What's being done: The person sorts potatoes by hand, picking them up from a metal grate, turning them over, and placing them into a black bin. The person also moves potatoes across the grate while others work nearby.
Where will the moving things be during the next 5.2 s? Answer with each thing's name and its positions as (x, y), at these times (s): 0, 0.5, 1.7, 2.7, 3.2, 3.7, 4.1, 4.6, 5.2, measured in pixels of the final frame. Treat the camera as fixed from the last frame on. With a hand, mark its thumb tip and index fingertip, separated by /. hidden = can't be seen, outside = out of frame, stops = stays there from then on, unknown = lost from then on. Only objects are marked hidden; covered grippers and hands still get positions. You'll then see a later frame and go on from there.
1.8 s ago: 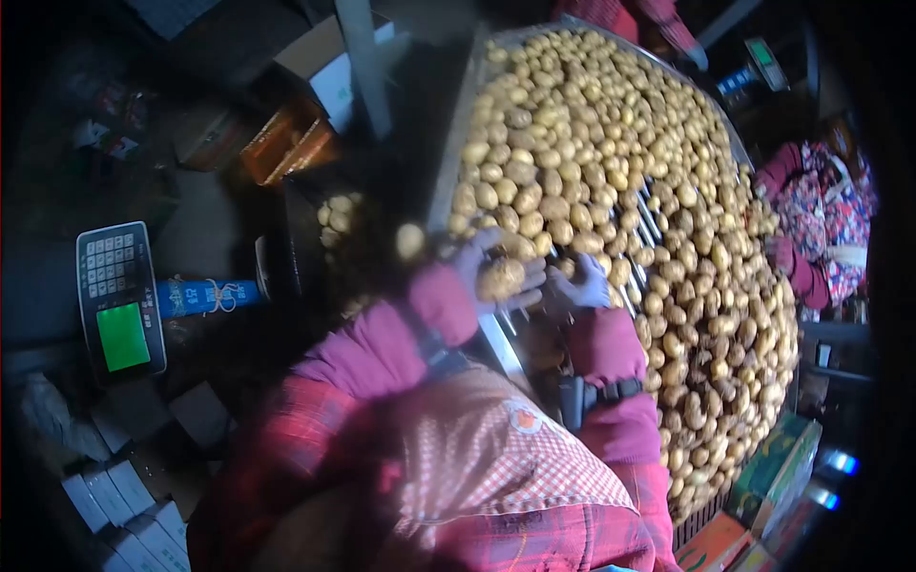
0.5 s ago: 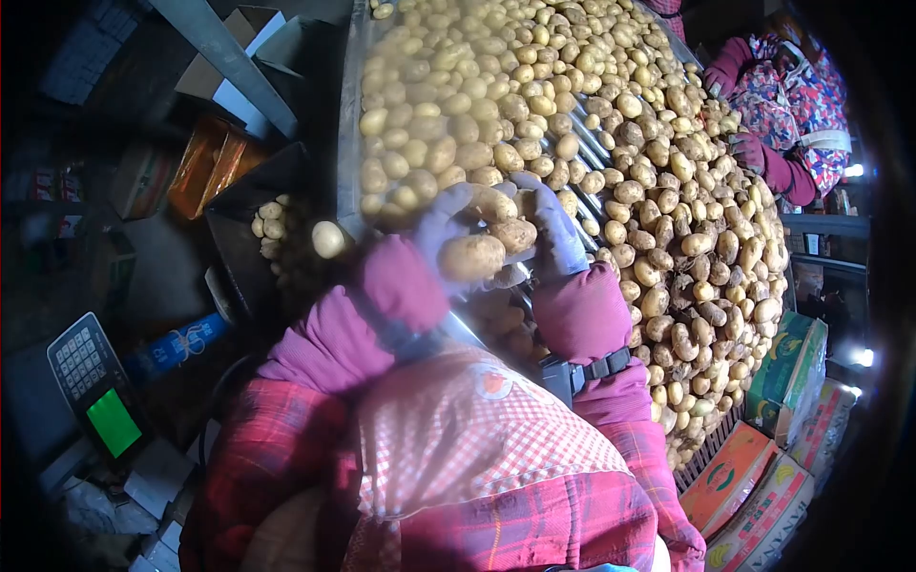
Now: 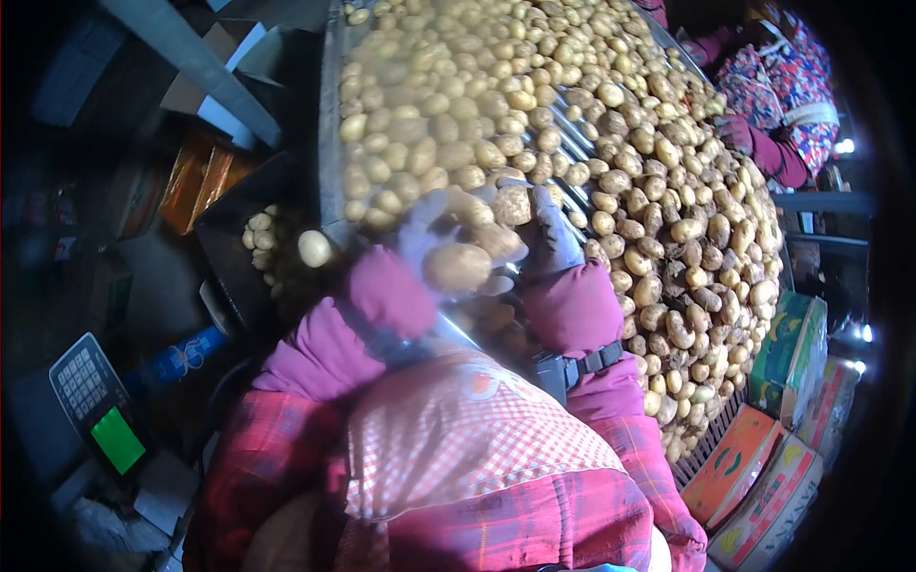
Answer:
handful of large brown potatoes: (469, 250) (468, 244) (363, 314) (360, 228) hidden hidden hidden hidden hidden
left hand: (448, 199)/(486, 198) (441, 188)/(494, 197) (341, 271)/(383, 272) (330, 179)/(373, 178) (410, 125)/(441, 119) (478, 258)/(472, 239) (466, 277)/(471, 258) (465, 270)/(456, 230) (465, 257)/(461, 223)
right hand: (521, 199)/(500, 181) (563, 205)/(536, 166) (410, 259)/(394, 222) (553, 268)/(537, 254) (552, 229)/(541, 218) (536, 225)/(567, 190) (527, 219)/(567, 183) (494, 240)/(511, 201) (487, 329)/(503, 294)

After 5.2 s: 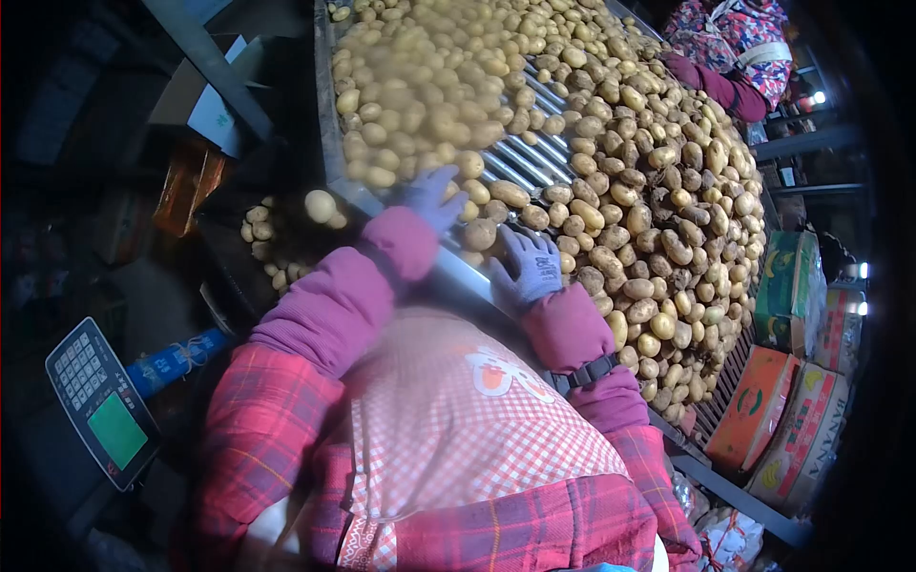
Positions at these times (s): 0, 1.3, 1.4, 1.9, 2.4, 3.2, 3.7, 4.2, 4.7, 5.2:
handful of yellow potatoes: hidden hidden hidden hidden (433, 212) (467, 223) (428, 204) (364, 190) (383, 188) (368, 198)
left hand: (463, 196)/(455, 167) (442, 203)/(440, 187) (444, 202)/(442, 189) (423, 146)/(454, 142) (462, 230)/(447, 186) (459, 192)/(480, 181) (412, 176)/(428, 160) (309, 167)/(370, 155) (332, 155)/(386, 152) (327, 169)/(362, 158)
right hand: (493, 261)/(504, 226) (439, 156)/(442, 120) (449, 163)/(457, 127) (469, 147)/(475, 118) (509, 208)/(510, 189) (495, 172)/(494, 149) (531, 223)/(536, 201) (489, 180)/(489, 155) (434, 174)/(433, 142) (526, 153)/(519, 137)

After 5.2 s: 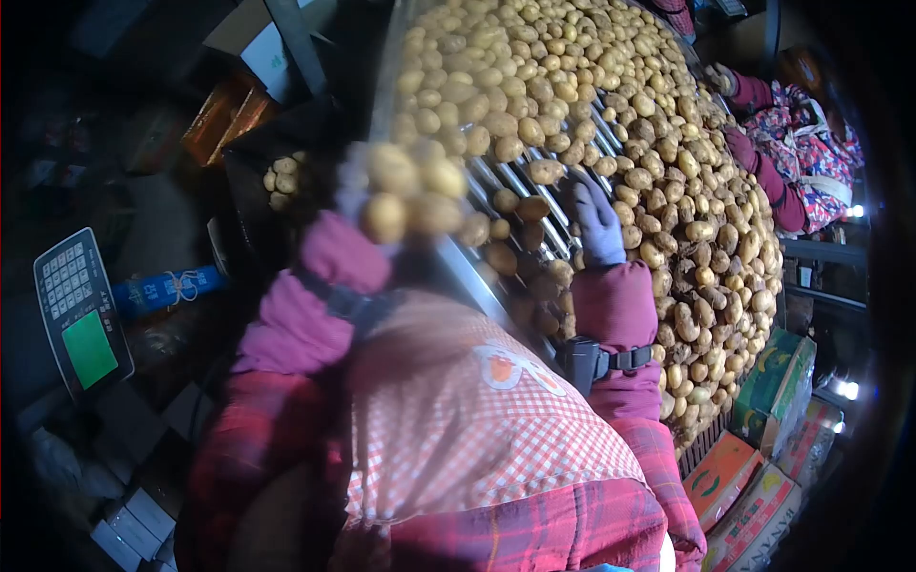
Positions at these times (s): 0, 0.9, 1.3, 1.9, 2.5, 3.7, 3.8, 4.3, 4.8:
pair of round yellow potatoes: hidden hidden hidden hidden hidden hidden hidden (419, 185) (449, 186)
left hand: (378, 150)/(415, 147) (253, 169)/(249, 163) (492, 297)/(499, 287) (392, 167)/(398, 154) (445, 180)/(452, 158) (475, 194)/(480, 182) (481, 185)/(487, 173) (404, 149)/(425, 149) (433, 147)/(462, 156)
right hand: (576, 190)/(572, 171) (551, 288)/(556, 263) (532, 326)/(557, 274) (559, 229)/(566, 212) (513, 186)/(526, 176) (514, 193)/(534, 175) (537, 200)/(557, 187) (556, 207)/(558, 204) (545, 235)/(562, 209)

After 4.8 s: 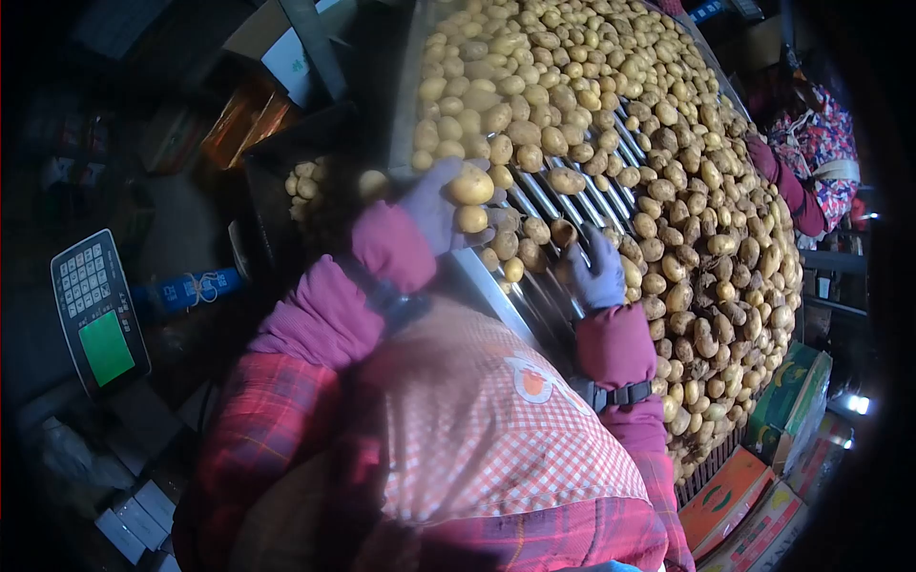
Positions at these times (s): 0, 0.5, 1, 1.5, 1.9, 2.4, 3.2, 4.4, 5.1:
pair of round yellow potatoes: (471, 197) (369, 169) (465, 153) (306, 155) hidden hidden hidden hidden hidden
left hand: (456, 158)/(485, 167) (342, 141)/(376, 138) (474, 153)/(478, 136) (277, 159)/(301, 128) (308, 196)/(286, 167) (486, 200)/(491, 163) (490, 193)/(486, 165) (492, 197)/(484, 174) (490, 191)/(483, 161)
right hand: (567, 248)/(585, 222) (551, 258)/(571, 229) (521, 181)/(483, 185) (443, 44)/(436, 49) (572, 176)/(581, 159) (527, 221)/(544, 184) (548, 107)/(545, 101) (502, 60)/(502, 46) (537, 96)/(547, 76)

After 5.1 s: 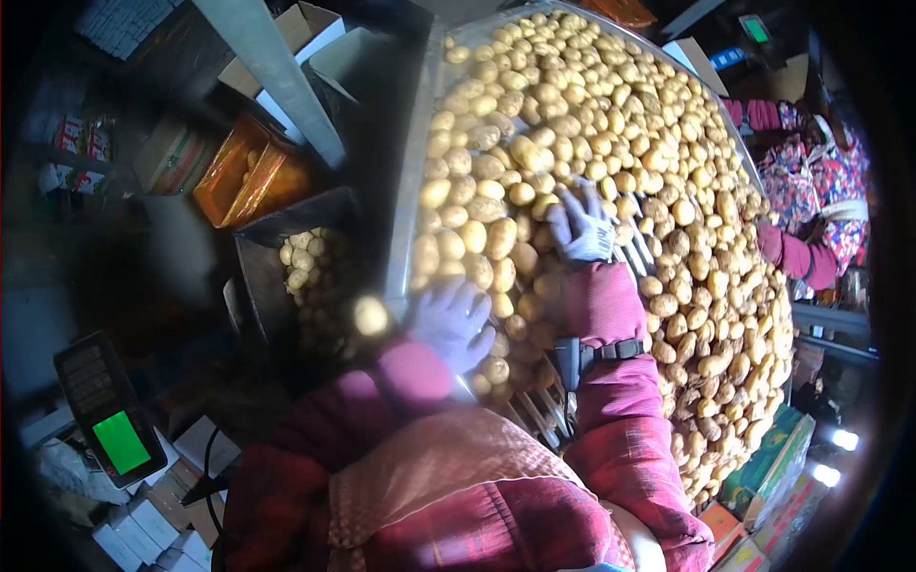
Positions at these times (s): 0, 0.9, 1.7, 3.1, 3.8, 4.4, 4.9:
long yellow potato with a small potato: hidden hidden hidden hidden hidden (494, 344) (462, 353)
left hand: (488, 332)/(485, 298) (486, 329)/(486, 282) (486, 330)/(484, 289) (487, 330)/(484, 290) (493, 326)/(491, 299) (480, 315)/(507, 298) (447, 315)/(480, 317)
right hand: (551, 214)/(565, 185) (517, 320)/(527, 271) (603, 220)/(590, 211) (547, 182)/(552, 159) (579, 323)/(592, 296) (500, 400)/(505, 394) (586, 378)/(599, 351)

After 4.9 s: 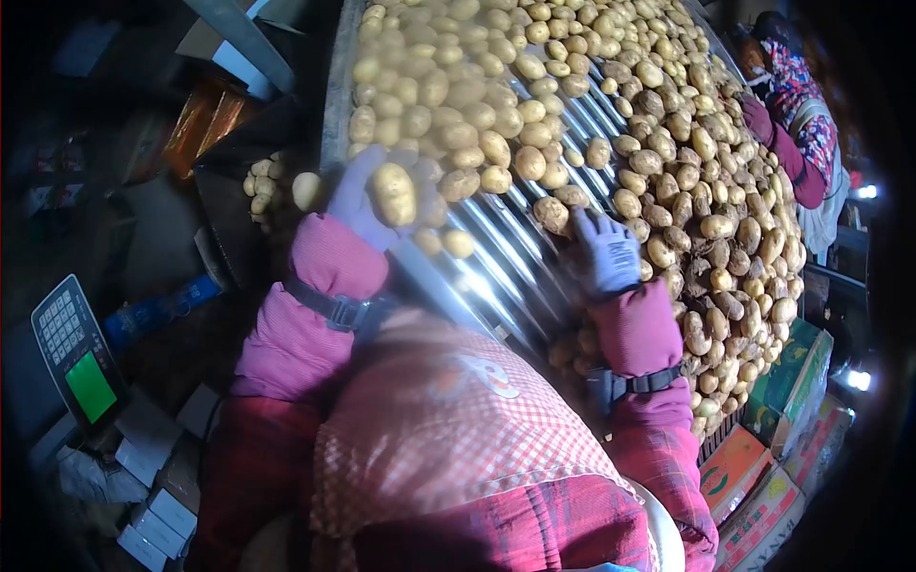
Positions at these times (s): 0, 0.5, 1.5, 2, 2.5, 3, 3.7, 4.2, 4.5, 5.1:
long yellow potato with a small potato: (395, 194) (447, 212) (411, 157) (392, 154) (402, 155) (397, 167) (402, 160) (377, 182) (216, 233) (248, 286)
pair of brown potatoes: hidden hidden hidden hidden hidden hidden (511, 136) (505, 195) (339, 280) hidden
left hand: (369, 149)/(410, 152) (450, 174)/(477, 178) (377, 123)/(440, 122) (362, 126)/(413, 119) (367, 125)/(419, 115) (363, 126)/(421, 119) (366, 124)/(425, 115) (332, 134)/(405, 128) (179, 219)/(219, 187) (222, 263)/(250, 258)
right hand: (566, 241)/(575, 206) (572, 137)/(570, 120) (549, 158)/(561, 129) (513, 190)/(526, 158) (485, 160)/(500, 137) (586, 142)/(581, 118) (513, 124)/(494, 116) (547, 159)/(489, 146) (331, 250)/(322, 253) (402, 258)/(409, 219)

